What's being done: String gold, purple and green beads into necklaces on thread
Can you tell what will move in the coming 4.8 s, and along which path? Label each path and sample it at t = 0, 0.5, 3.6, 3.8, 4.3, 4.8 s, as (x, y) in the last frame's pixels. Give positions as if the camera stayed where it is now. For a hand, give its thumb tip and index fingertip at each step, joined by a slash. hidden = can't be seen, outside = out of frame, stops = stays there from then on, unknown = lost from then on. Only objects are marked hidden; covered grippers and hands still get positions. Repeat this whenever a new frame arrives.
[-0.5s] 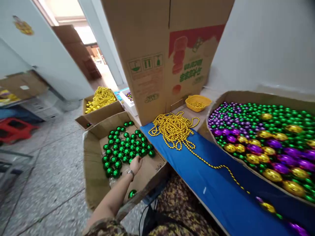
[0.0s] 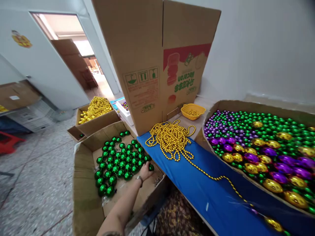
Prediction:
large green bead: (151, 168) (180, 161) outside outside outside outside
left hand: (155, 168)/(151, 161) (177, 160)/(182, 153) outside outside outside outside

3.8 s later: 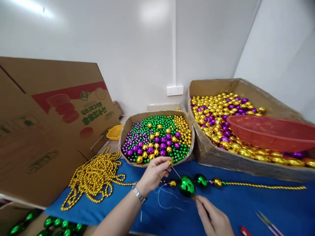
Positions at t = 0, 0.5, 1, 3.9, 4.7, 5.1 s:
long needle with thread: (179, 176) (184, 196) (178, 201) (185, 180) (173, 185) (174, 189)
large green bead: (187, 187) (184, 195) (186, 208) (154, 186) stops
small gold bead: (170, 163) (175, 185) hidden (155, 196) stops
large purple bead: hidden hidden hidden hidden (155, 172) (159, 179)
left hand: (170, 163)/(172, 159) (175, 183)/(174, 181) (177, 186)/(178, 185) (155, 149)/(154, 146) (156, 170)/(158, 162) (163, 182)/(163, 171)
right hand: (198, 204)/(193, 198) (195, 207)/(189, 202) (189, 204)/(182, 196) (197, 206)/(190, 194) (192, 209)/(184, 197) (191, 209)/(183, 197)

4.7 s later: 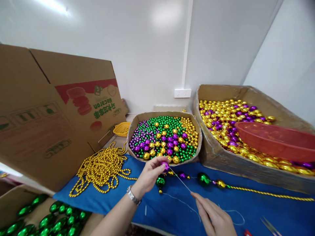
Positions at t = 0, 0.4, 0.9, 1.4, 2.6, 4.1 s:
long needle with thread: (181, 181) (181, 186) (184, 189) (184, 189) (198, 178) (196, 175)
large purple bead: (165, 167) (169, 173) (172, 175) (177, 180) (206, 189) (203, 187)
left hand: (166, 165)/(168, 158) (173, 176)/(172, 167) (178, 179)/(174, 169) (184, 185)/(180, 173) (185, 153)/(188, 150) (182, 148)/(182, 145)
right hand: (200, 205)/(192, 193) (199, 205)/(190, 193) (197, 205)/(190, 197) (196, 206)/(189, 197) (214, 206)/(207, 195) (212, 205)/(205, 195)

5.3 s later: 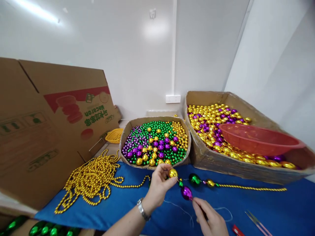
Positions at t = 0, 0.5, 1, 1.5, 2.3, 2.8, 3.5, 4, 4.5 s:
long needle with thread: (183, 186) (181, 189) (179, 188) (177, 187) (177, 187) (182, 199) hidden hidden (157, 193)
large purple bead: (187, 193) (185, 197) (185, 197) (185, 198) (186, 197) (187, 205) (164, 203) stops
small green bead: (181, 184) (180, 189) (180, 189) (179, 190) (179, 189) (183, 200) (173, 206) (167, 211) (167, 211)
large gold bead: (173, 174) (175, 180) (174, 181) (172, 182) (172, 181) (178, 194) (173, 216) stops
small purple bead: hidden hidden hidden (146, 141) (160, 169) (173, 190) (179, 204) (183, 214) (183, 214)
large green bead: hidden hidden hidden hidden hidden hidden hidden outside (53, 225)
left hand: (177, 178)/(171, 168) (179, 186)/(173, 171) (143, 140)/(142, 140) (147, 144)/(148, 143) (160, 167)/(162, 167) (173, 184)/(173, 184) (121, 188)/(126, 182) outside (62, 220)/(52, 219)
right hand: (194, 204)/(190, 200) (192, 201)/(186, 191) unknown

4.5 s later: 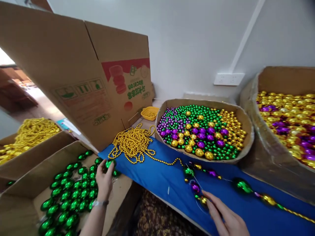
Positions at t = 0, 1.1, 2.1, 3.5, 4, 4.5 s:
long needle with thread: (195, 180) (195, 184) (206, 191) (226, 186) hidden hidden
large green bead: (109, 165) (174, 159) (193, 174) (226, 193) hidden hidden
left hand: (114, 164)/(108, 160) (177, 161)/(173, 151) (201, 183)/(193, 165) (220, 152)/(225, 154) (239, 146)/(242, 145) (248, 145)/(245, 146)
right hand: (209, 206)/(202, 193) (219, 215)/(208, 201) (221, 211)/(212, 202) (251, 220)/(238, 207) unknown

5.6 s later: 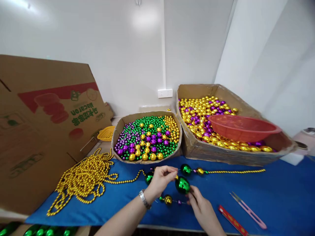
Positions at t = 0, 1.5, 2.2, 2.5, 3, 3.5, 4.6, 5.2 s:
long needle with thread: (182, 185) (278, 154) (190, 159) (174, 170) (171, 173) (170, 178) (166, 186) (166, 186)
large green bead: (150, 178) (143, 172) (144, 173) hidden hidden hidden hidden hidden
large gold bead: (168, 200) (131, 183) hidden hidden hidden (125, 187) stops
large green bead: (183, 186) hidden (138, 190) (138, 190) hidden hidden hidden hidden
small gold bead: (177, 177) hidden (148, 196) (148, 196) (148, 196) (148, 196) (148, 196) hidden
large purple bead: hidden hidden hidden (156, 153) (154, 161) (158, 167) (150, 169) (151, 170)
left hand: (177, 172)/(178, 173) (154, 200)/(153, 192) (160, 151)/(159, 148) (154, 150)/(157, 147) (152, 158)/(155, 154) (159, 170)/(160, 161) (147, 167)/(148, 165) (149, 168)/(151, 168)
right hand: (191, 192)/(186, 188) (256, 162)/(253, 160) (195, 178)/(190, 175) (187, 190)/(181, 185) (186, 195)/(179, 188) (183, 193)/(176, 187) (180, 205)/(174, 199) (182, 206)/(175, 200)

